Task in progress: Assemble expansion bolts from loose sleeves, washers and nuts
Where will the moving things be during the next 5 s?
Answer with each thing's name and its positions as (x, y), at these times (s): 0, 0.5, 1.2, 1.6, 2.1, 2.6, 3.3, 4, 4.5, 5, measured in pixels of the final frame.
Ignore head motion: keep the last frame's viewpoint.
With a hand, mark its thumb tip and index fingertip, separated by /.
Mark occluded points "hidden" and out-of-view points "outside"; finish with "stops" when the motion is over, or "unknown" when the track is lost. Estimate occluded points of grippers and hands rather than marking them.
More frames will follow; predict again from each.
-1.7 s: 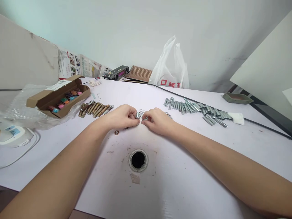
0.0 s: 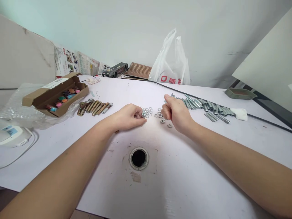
silver expansion bolt with sleeve: (143, 114) (142, 113) (115, 106) (110, 102) (110, 106) (110, 109) stops
silver metal sleeve: (209, 117) (209, 117) (209, 117) (209, 117) (209, 117) (209, 117) (209, 117) (209, 117) (211, 115) (195, 103)
silver hex nut: (144, 113) (143, 113) (116, 105) (113, 103) (114, 104) stops
left hand: (146, 121)/(138, 121) (147, 121)/(137, 122) (119, 110)/(110, 112) (114, 108)/(111, 102) (139, 107)/(134, 113) (151, 113)/(145, 116) (152, 123)/(147, 124) (148, 120)/(142, 122) (149, 120)/(139, 122) (151, 121)/(142, 123)
right hand: (164, 93)/(169, 117) (161, 101)/(170, 121) (181, 107)/(189, 110) (185, 113)/(190, 114) (174, 113)/(183, 118) (162, 115)/(163, 112) (163, 112)/(166, 112) (215, 76)/(226, 80) (210, 118)/(219, 115) (185, 99)/(206, 102)

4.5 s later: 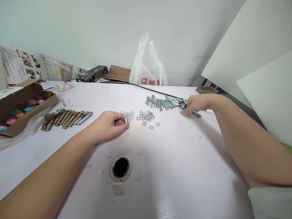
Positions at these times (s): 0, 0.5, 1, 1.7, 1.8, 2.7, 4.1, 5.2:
silver threaded bolt: (126, 120) (129, 122) (132, 125) (132, 125) (132, 126) (132, 125) (125, 117) (127, 119)
silver metal sleeve: (184, 114) (163, 107) (129, 116) (130, 122) (130, 123) (130, 125) (122, 116) (125, 119)
silver flat washer: hidden hidden hidden hidden hidden (148, 116) (128, 115) (127, 118)
left hand: (129, 125)/(119, 129) (131, 126)/(121, 130) (133, 129)/(124, 132) (131, 130)/(125, 133) (131, 131)/(128, 133) (134, 129)/(129, 131) (129, 122)/(121, 125) (130, 123)/(123, 126)
right hand: (185, 115)/(192, 111) (160, 102)/(178, 102) (132, 115)/(138, 121) unknown

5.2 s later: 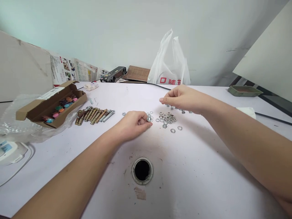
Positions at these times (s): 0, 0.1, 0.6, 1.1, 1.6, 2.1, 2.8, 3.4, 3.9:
silver threaded bolt: (149, 119) (148, 119) (132, 115) (131, 117) (137, 121) stops
silver metal sleeve: (149, 119) (148, 119) (131, 115) (131, 117) (137, 121) stops
silver flat washer: (149, 119) (148, 118) (132, 115) (132, 116) (138, 121) stops
silver hex nut: hidden hidden hidden (142, 118) (145, 124) (141, 121) stops
left hand: (152, 124)/(145, 126) (150, 125)/(144, 127) (136, 122)/(133, 124) (134, 125)/(134, 126) (141, 128)/(139, 130) (144, 128)/(139, 129) stops
right hand: (159, 102)/(174, 106) (165, 99)/(177, 103) (164, 110)/(172, 114) (145, 121)/(141, 120) (147, 126)/(148, 125) (146, 122)/(137, 123) (147, 111)/(160, 121) (148, 110)/(145, 125) (147, 109)/(144, 124)

